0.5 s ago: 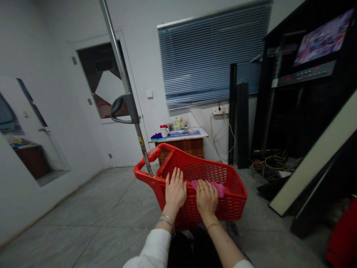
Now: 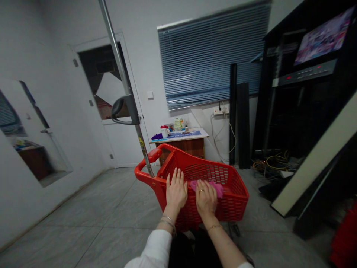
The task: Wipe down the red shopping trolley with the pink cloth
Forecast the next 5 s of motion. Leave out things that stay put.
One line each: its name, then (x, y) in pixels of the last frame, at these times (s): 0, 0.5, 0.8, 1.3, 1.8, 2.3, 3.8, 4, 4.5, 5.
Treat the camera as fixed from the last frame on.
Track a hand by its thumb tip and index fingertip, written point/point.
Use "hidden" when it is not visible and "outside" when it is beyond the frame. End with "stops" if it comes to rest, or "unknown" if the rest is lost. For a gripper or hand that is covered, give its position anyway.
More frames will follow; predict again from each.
pink cloth: (208, 188) (215, 189) (221, 189) (215, 189) (209, 188) (205, 187) (228, 191) (207, 188) (210, 189) (231, 193)
right hand: (204, 188)/(203, 181) (208, 187)/(207, 182) (212, 189)/(210, 183) (207, 189)/(205, 183) (202, 188)/(201, 182) (197, 186)/(197, 181) (214, 188)/(215, 183) (198, 187)/(198, 181) (202, 188)/(203, 183) (221, 193)/(221, 187)

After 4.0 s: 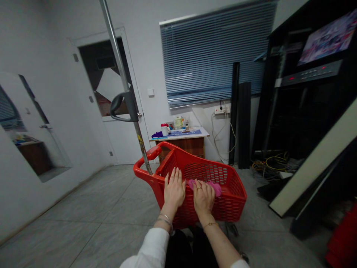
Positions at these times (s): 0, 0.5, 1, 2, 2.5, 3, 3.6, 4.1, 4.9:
red shopping trolley: (191, 185) (192, 185) (189, 184) (185, 173) (184, 172) (183, 172) (183, 173) (186, 172) (187, 172)
pink cloth: (206, 187) (208, 188) (230, 193) (197, 194) (191, 193) (194, 193) (202, 190) (195, 194) (203, 191)
left hand: (185, 181)/(183, 170) (185, 181)/(184, 170) (180, 177)/(180, 168) (177, 183)/(178, 177) (177, 192)/(177, 184) (180, 190)/(178, 183) (184, 191)/(182, 184) (178, 193)/(177, 185) (181, 192)/(180, 184)
right hand: (197, 186)/(197, 180) (201, 187)/(202, 182) (220, 193)/(220, 186) (191, 194)/(189, 193) (186, 196)/(185, 189) (184, 198)/(182, 187) (194, 192)/(194, 190) (188, 193)/(188, 190) (194, 191)/(194, 187)

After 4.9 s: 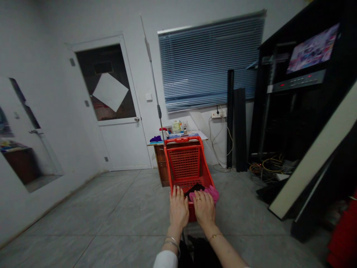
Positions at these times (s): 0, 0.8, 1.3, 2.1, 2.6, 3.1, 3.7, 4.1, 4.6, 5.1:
right hand: (197, 196)/(196, 191) (200, 196)/(199, 190) (201, 197)/(199, 190) (202, 196)/(200, 190) (199, 198)/(197, 190) (199, 199)/(197, 191) (204, 197)/(202, 190) (204, 198)/(202, 189) (202, 197)/(200, 190) (199, 198)/(197, 190)

